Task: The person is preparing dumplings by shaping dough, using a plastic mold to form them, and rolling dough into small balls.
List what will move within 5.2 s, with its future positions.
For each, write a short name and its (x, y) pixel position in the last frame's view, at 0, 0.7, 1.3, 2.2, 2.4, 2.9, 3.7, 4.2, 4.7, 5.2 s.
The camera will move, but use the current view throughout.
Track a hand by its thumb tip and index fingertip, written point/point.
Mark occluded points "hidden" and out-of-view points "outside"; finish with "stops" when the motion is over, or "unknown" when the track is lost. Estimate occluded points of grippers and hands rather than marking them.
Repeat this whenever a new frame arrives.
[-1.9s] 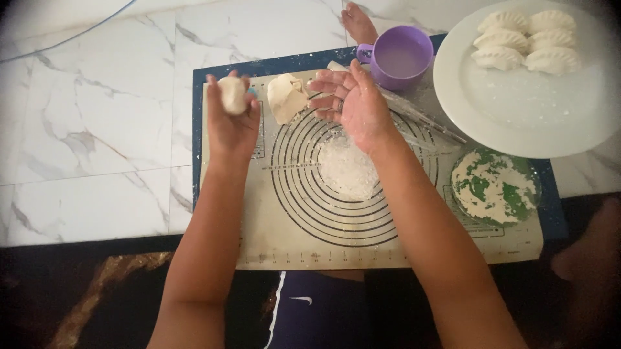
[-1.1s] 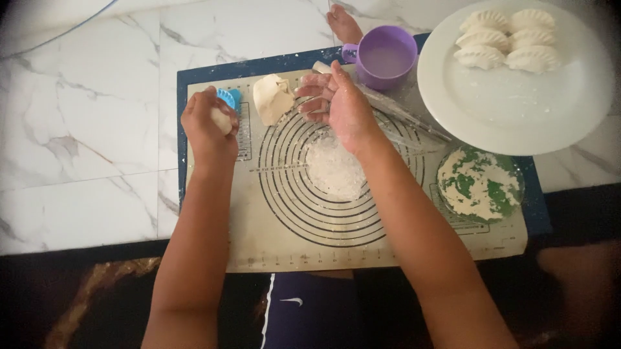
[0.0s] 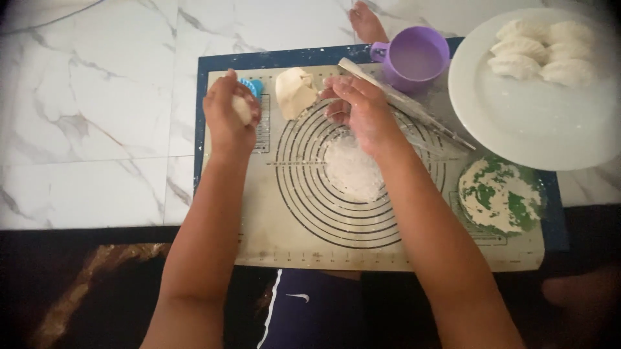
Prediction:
small white dough ball: (241, 110) (245, 80) (245, 111) (232, 83) (233, 83) (240, 107) (243, 110) (242, 110) (249, 78) (236, 99)
left hand: (227, 72)/(235, 94) (225, 72)/(241, 56) (229, 76)/(237, 91) (211, 78)/(218, 66) (212, 70)/(226, 59) (226, 77)/(235, 79) (235, 76)/(240, 93) (236, 76)/(240, 96) (231, 70)/(249, 62) (224, 80)/(228, 77)
right hand: (336, 84)/(330, 81) (333, 96)/(324, 88) (335, 91)/(330, 81) (338, 89)/(328, 83) (339, 89)/(328, 84) (339, 85)/(333, 83) (342, 81)/(332, 80) (344, 81)/(334, 79) (343, 83)/(329, 81) (346, 77)/(334, 75)

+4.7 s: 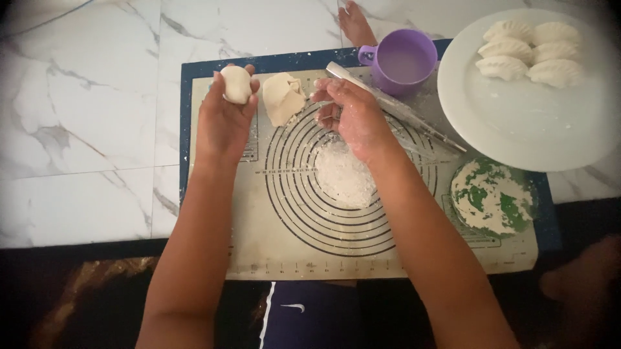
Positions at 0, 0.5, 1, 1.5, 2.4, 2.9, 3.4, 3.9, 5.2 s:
small white dough ball: (236, 84) (222, 107) (230, 116) (231, 117) (231, 113) (233, 120) (231, 115) (229, 97) (238, 105)
left hand: (216, 77)/(235, 67) (209, 87)/(213, 84) (221, 83)/(221, 101) (221, 82)/(226, 99) (208, 77)/(226, 95) (219, 82)/(228, 104) (210, 79)/(221, 97) (208, 76)/(220, 74) (224, 84)/(239, 74)

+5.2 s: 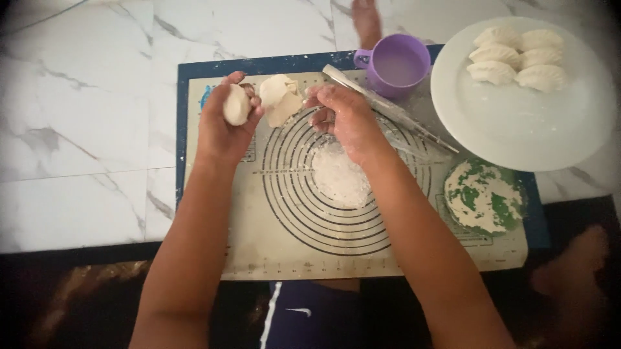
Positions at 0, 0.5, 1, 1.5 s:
small white dough ball: (236, 105) (218, 112) (222, 91) (214, 100)
left hand: (223, 84)/(238, 75) (189, 72)/(214, 98) (195, 81)/(213, 64) (204, 83)/(202, 73)

